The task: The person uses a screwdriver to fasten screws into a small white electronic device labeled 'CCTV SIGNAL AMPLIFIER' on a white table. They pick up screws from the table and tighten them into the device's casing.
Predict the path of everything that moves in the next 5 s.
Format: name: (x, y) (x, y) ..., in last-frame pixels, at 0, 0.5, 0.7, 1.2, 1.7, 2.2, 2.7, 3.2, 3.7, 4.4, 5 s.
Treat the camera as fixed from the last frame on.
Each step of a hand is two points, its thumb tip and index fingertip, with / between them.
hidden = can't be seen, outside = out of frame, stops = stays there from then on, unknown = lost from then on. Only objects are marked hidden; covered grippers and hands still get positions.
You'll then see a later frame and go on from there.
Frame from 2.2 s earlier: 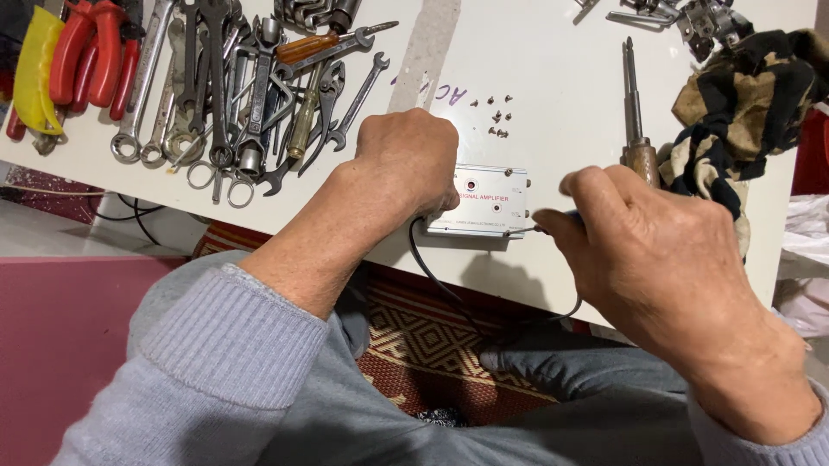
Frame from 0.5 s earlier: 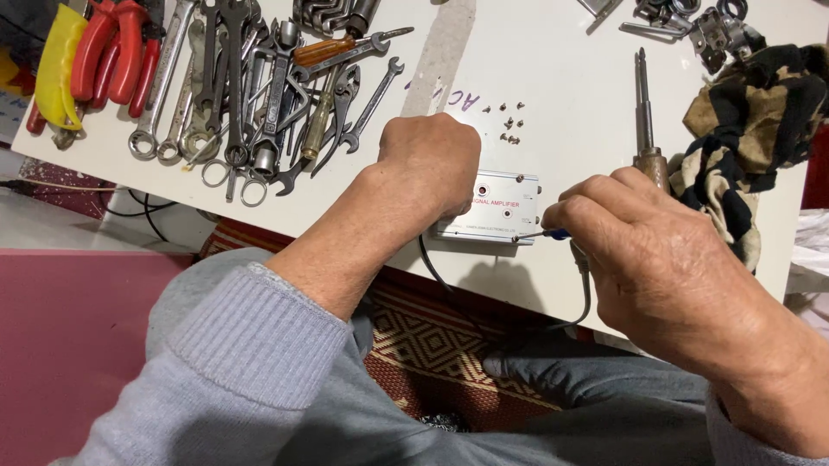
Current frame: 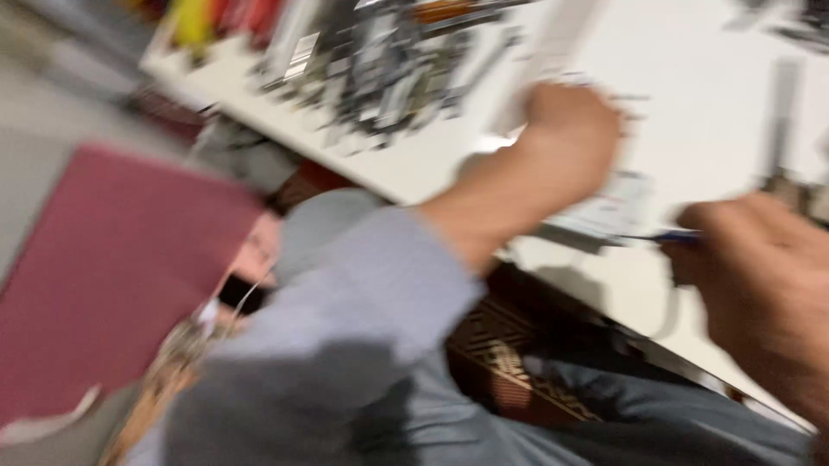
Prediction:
small blue-handled screwdriver: (676, 237) (666, 246) (662, 249) (654, 256) (590, 271) (587, 275) (586, 277) (602, 266) (610, 260) (600, 267) (583, 279)
white CCTV signal amplifier: (596, 207) (580, 219) (573, 224) (557, 237) (524, 236) stops

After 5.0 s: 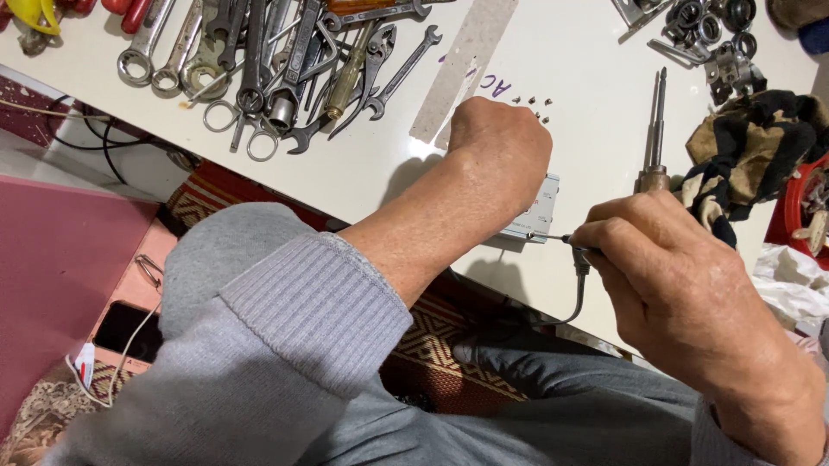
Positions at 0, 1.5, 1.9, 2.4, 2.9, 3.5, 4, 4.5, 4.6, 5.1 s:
small blue-handled screwdriver: (583, 242) (585, 235) (589, 233) (591, 235) (586, 235) (601, 238) (605, 236) (590, 239) (594, 236) (595, 233)
right hand: (596, 244)/(581, 236) (592, 231)/(582, 225) (601, 228)/(599, 223) (607, 230)/(601, 231) (625, 234)/(592, 238) (592, 244)/(613, 228) (596, 235)/(632, 222) (597, 240)/(596, 235) (595, 243)/(596, 231) (603, 234)/(602, 227)

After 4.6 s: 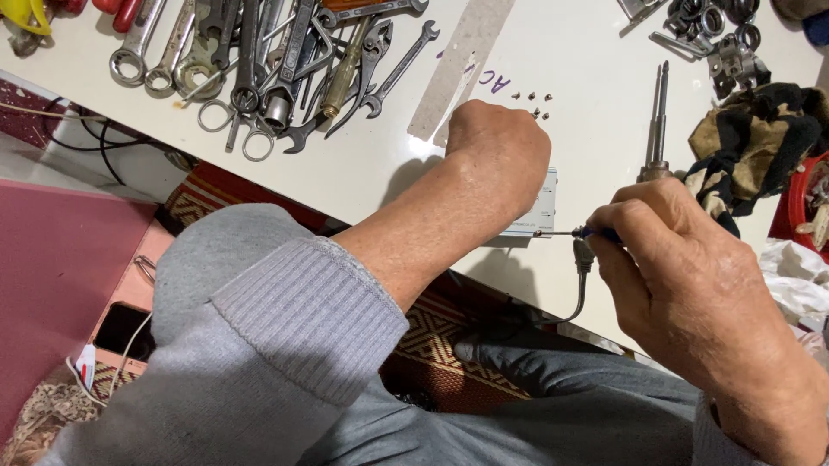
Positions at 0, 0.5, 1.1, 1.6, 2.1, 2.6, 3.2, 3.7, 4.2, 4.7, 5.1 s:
right hand: (593, 240)/(595, 228) (602, 231)/(601, 224) (583, 233)/(617, 217) (618, 237)/(600, 223) (613, 230)/(603, 226) (592, 229)/(597, 228) (599, 223)/(616, 207) (602, 226)/(626, 207) (602, 241)/(596, 226) (603, 242)/(597, 231) (608, 241)/(608, 229)

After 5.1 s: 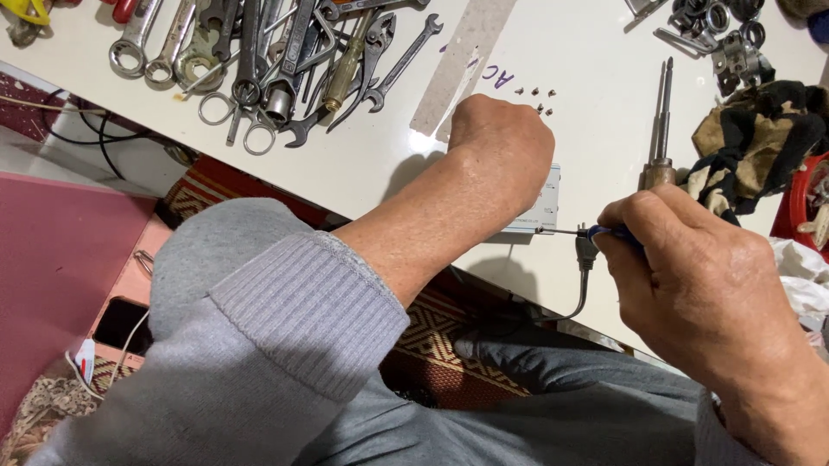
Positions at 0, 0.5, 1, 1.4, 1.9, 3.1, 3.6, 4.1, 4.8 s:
small blue-handled screwdriver: (598, 232) (602, 224) (594, 232) (589, 232) (598, 230) (628, 221) (638, 219) (640, 222) (632, 222)
white CCTV signal amplifier: (521, 199) (520, 199) (520, 198) (520, 199) (521, 200) (516, 216) (521, 221) stops
left hand: (492, 183)/(503, 183) (487, 180)/(501, 187) (493, 183)/(504, 184) (496, 181)/(506, 183) (490, 184)/(502, 187) (526, 250)/(499, 207) (544, 253)/(495, 217) (538, 251)/(496, 208) (538, 251)/(498, 205)
right hand: (613, 238)/(613, 225) (590, 228)/(613, 206) (599, 234)/(600, 227) (601, 228)/(599, 228) (601, 233)/(601, 210) (619, 216)/(645, 215) (642, 229)/(637, 203) (645, 232)/(642, 210) (639, 228)/(640, 218)

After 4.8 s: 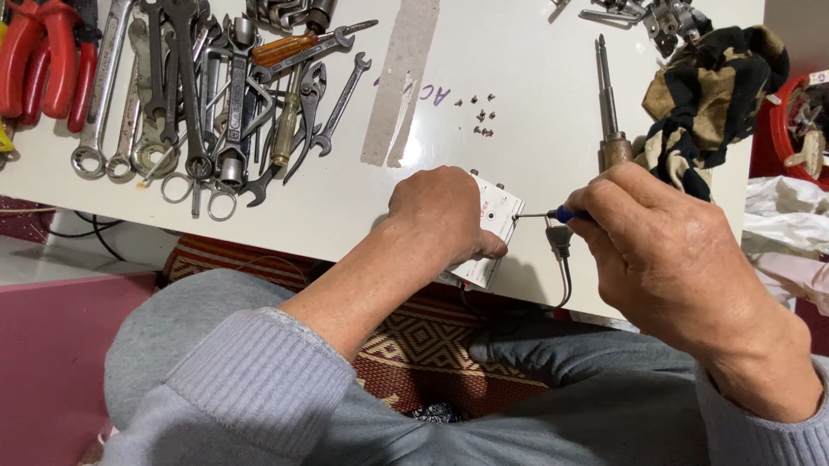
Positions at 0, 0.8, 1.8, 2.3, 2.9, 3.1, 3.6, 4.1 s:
right hand: (579, 218)/(575, 209) (568, 213)/(572, 203) (571, 207)/(580, 195) (577, 211)/(569, 197) (566, 210)/(580, 191) (555, 219)/(562, 188) (559, 201)/(589, 190) (567, 213)/(564, 181)

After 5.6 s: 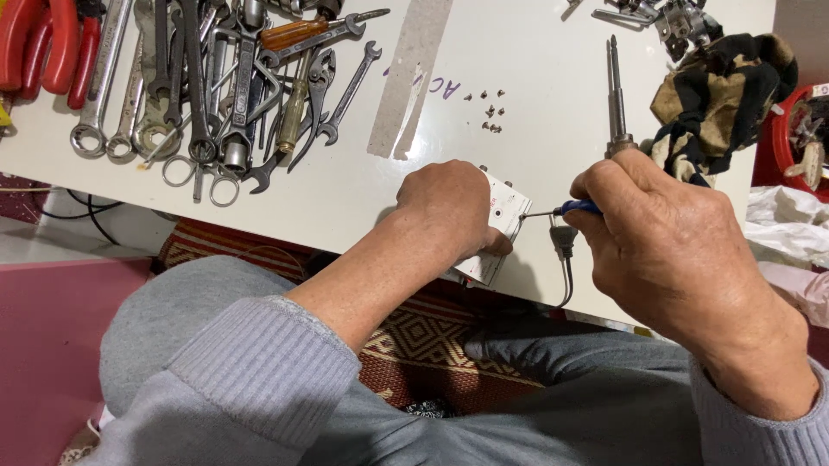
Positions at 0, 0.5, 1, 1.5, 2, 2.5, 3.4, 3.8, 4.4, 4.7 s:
right hand: (580, 216)/(588, 197) (567, 207)/(602, 201) (573, 218)/(569, 206) (579, 226)/(584, 209) (578, 216)/(593, 200) (582, 216)/(577, 207) (583, 208)/(589, 185) (587, 217)/(575, 195) (573, 197)/(587, 196) (564, 209)/(586, 185)

